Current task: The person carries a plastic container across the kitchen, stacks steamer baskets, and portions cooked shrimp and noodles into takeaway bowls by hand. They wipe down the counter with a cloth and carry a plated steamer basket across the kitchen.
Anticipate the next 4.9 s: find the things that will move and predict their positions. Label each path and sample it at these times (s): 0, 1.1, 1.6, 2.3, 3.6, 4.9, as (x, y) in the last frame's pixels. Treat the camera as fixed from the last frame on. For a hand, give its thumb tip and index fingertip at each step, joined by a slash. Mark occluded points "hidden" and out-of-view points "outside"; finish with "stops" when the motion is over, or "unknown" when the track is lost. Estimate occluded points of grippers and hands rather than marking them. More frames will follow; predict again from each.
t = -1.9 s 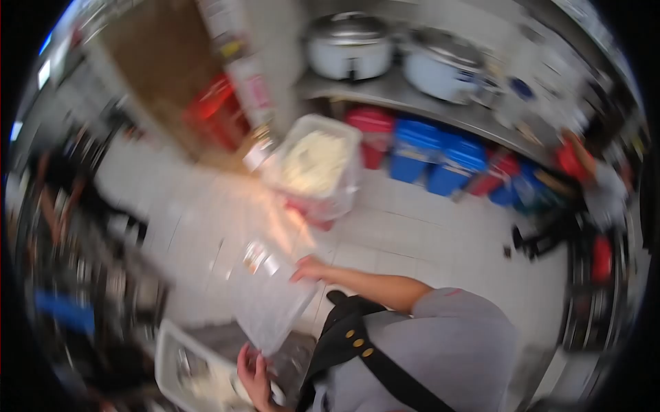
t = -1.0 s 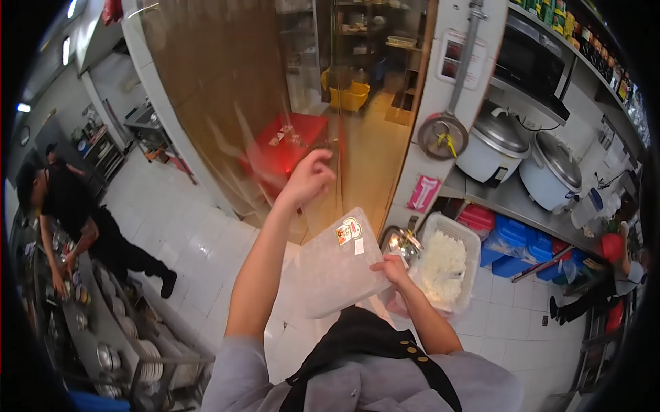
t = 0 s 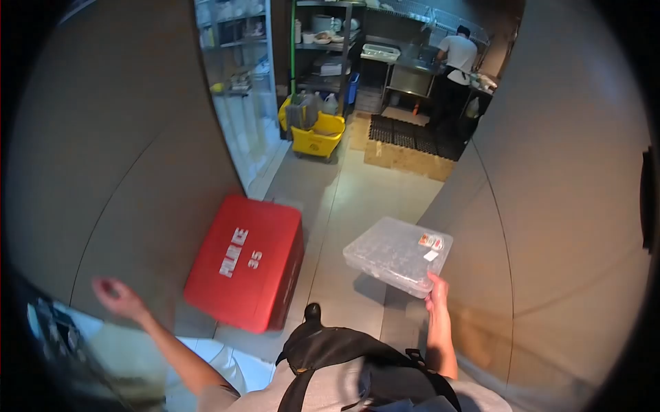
clear plastic container: (398, 254) (435, 122) (467, 128) (501, 107) (541, 133) hidden
left hand: (118, 284)/(108, 280) (358, 149)/(357, 152) (419, 104)/(419, 106) (447, 123)/(445, 125) (481, 110)/(477, 114) (463, 132)/(462, 136)
right hand: (428, 275)/(425, 274) (444, 132)/(441, 137) (469, 137)/(469, 140) (506, 116)/(504, 117) (544, 138)/(543, 141) (417, 79)/(415, 78)

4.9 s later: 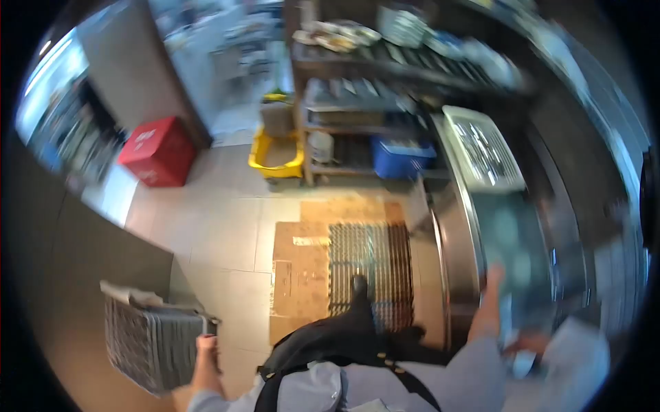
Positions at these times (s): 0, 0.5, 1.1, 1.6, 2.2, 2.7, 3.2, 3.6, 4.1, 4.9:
clear plastic strip curtain: hidden hidden hidden hidden (76, 147) (63, 151) (52, 166) (50, 163) hidden hidden
left hand: (215, 339)/(212, 334) (268, 364)/(267, 366) (186, 149)/(189, 146) (139, 180)/(134, 182) (159, 227)/(161, 230) (86, 192)/(86, 191) (80, 204)/(80, 208) (67, 204)/(67, 206) (47, 224)/(47, 226) (65, 279)/(65, 278)
right hand: (487, 265)/(491, 261) (476, 229)/(479, 231) (254, 122)/(255, 126) (175, 116)/(175, 118) (109, 156)/(102, 157) (73, 177)/(72, 176) (52, 194)/(51, 196) (48, 175)/(48, 175) (61, 191)/(61, 191) (40, 275)/(40, 279)

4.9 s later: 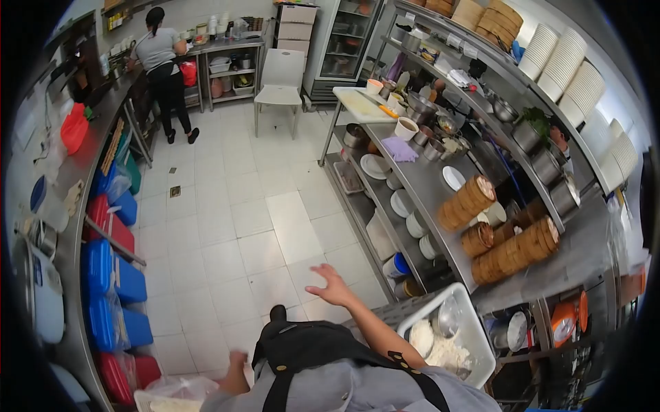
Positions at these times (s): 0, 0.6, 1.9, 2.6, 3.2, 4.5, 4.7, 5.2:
purple cloth: (400, 149) (400, 149) (405, 148) (442, 193) (438, 173) stops
left hand: (242, 348)/(242, 351) (258, 237)/(259, 239) (386, 122)/(393, 122) (431, 157)/(435, 160) (486, 168)/(485, 181) (444, 208)/(440, 210) (458, 177)/(455, 183) (462, 183)/(462, 195)
right hand: (310, 285)/(314, 268) (388, 144)/(398, 141) (394, 148)/(402, 148) (438, 198)/(439, 201) (490, 206)/(489, 211) (483, 241)/(476, 242) (489, 216)/(482, 217) (485, 209)/(478, 216)

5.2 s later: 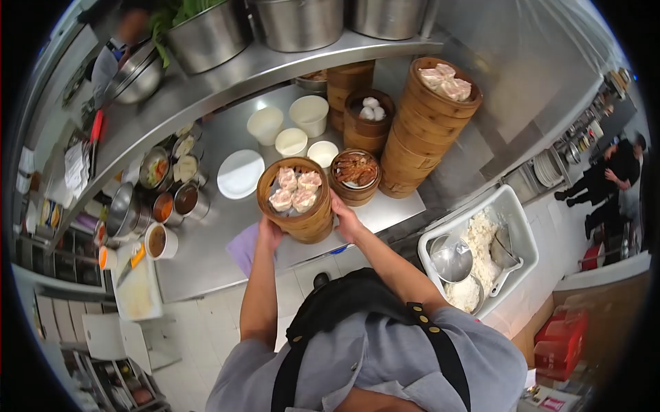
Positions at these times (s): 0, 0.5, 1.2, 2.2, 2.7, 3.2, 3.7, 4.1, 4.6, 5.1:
short stack of bamboo steamers with dumplings: (298, 201) (306, 199) (285, 193) (462, 14) (459, 9) (462, 11) (465, 13) (465, 14) (458, 12) (472, 9)
left hand: (264, 204)/(281, 199) (269, 210)/(281, 203) (238, 210)/(255, 192) outside outside outside (444, 10)/(442, 3) (442, 31)/(435, 16) (450, 43)/(434, 22) outside
right hand: (332, 196)/(328, 189) (335, 200)/(325, 193) (331, 196)/(309, 191) (536, 25)/(486, 34) (532, 28)/(493, 26) (526, 44)/(491, 29) (523, 53)/(492, 35) (522, 55)/(492, 35) (514, 62)/(489, 44) (538, 21)/(509, 2)

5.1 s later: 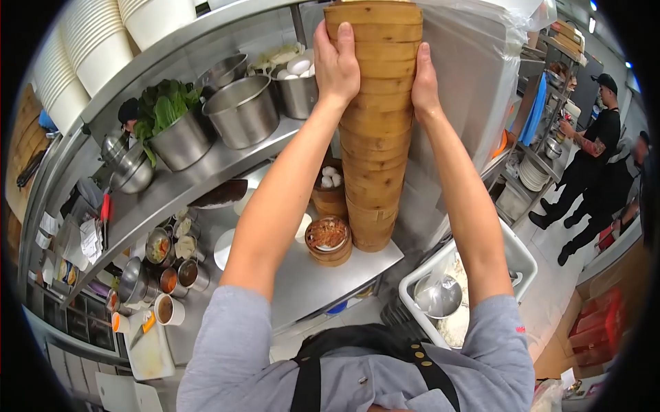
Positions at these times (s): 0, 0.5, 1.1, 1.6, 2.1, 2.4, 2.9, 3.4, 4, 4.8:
short stack of bamboo steamers with dumplings: (376, 62) (377, 59) (375, 76) stops
purple cloth: (236, 318) (236, 318) (236, 318) (271, 296) (247, 299) (244, 297) (244, 295) (236, 295) stops
white takeaway bowl for browned food: (243, 203) (243, 203) (243, 203) (243, 203) (243, 203) (243, 203) (243, 203) (243, 203) (248, 206) (209, 324)
left hand: (347, 26)/(327, 19) (333, 8)/(334, 8) (375, 219)/(364, 183) (284, 291)/(280, 284) (260, 305)/(246, 294) (257, 302)/(242, 291) (243, 278)/(237, 272) (246, 223)/(249, 228) (242, 208)/(245, 212) (218, 339)/(222, 340)
right hand: (425, 44)/(401, 39) (420, 29)/(412, 18) (404, 82)/(426, 50) (304, 268)/(296, 263) (290, 286)/(284, 280) (267, 259)/(265, 257) (259, 301)/(248, 292) (273, 177)/(276, 170) (278, 170)/(280, 163) (217, 253)/(213, 248)

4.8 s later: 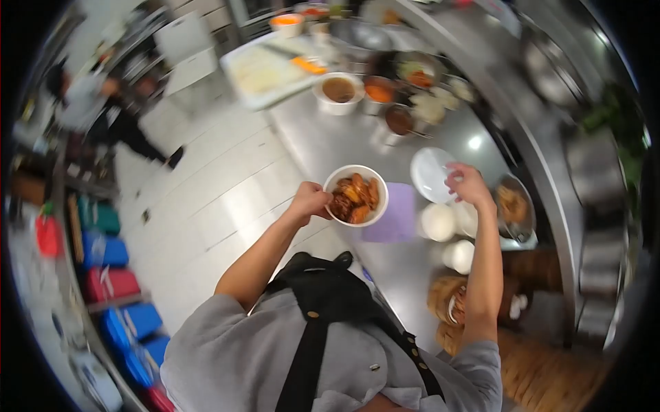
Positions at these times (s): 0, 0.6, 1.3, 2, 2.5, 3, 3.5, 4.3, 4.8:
purple cloth: (392, 214) (358, 217) (180, 158) (168, 240) (124, 217) (213, 280) (396, 229) (480, 152) (392, 184)
white takeaway bowl for browned food: (356, 196) (141, 264) (78, 237) (52, 214) hidden hidden hidden hidden hidden
left hand: (333, 198)/(331, 200) (138, 278)/(141, 279) (79, 245)/(81, 243) (60, 205)/(61, 204) (115, 197)/(119, 194) (43, 232)/(31, 235) (264, 219)/(281, 231) (308, 188)/(311, 182) (372, 192)/(387, 179)
right hand: (449, 185)/(450, 173) (299, 197)/(308, 183) (174, 162)/(178, 159) (157, 228)/(166, 227) (130, 224)/(135, 212) (207, 300)/(217, 283) (407, 230)/(411, 219) (474, 137)/(474, 134) (519, 228)/(524, 237)

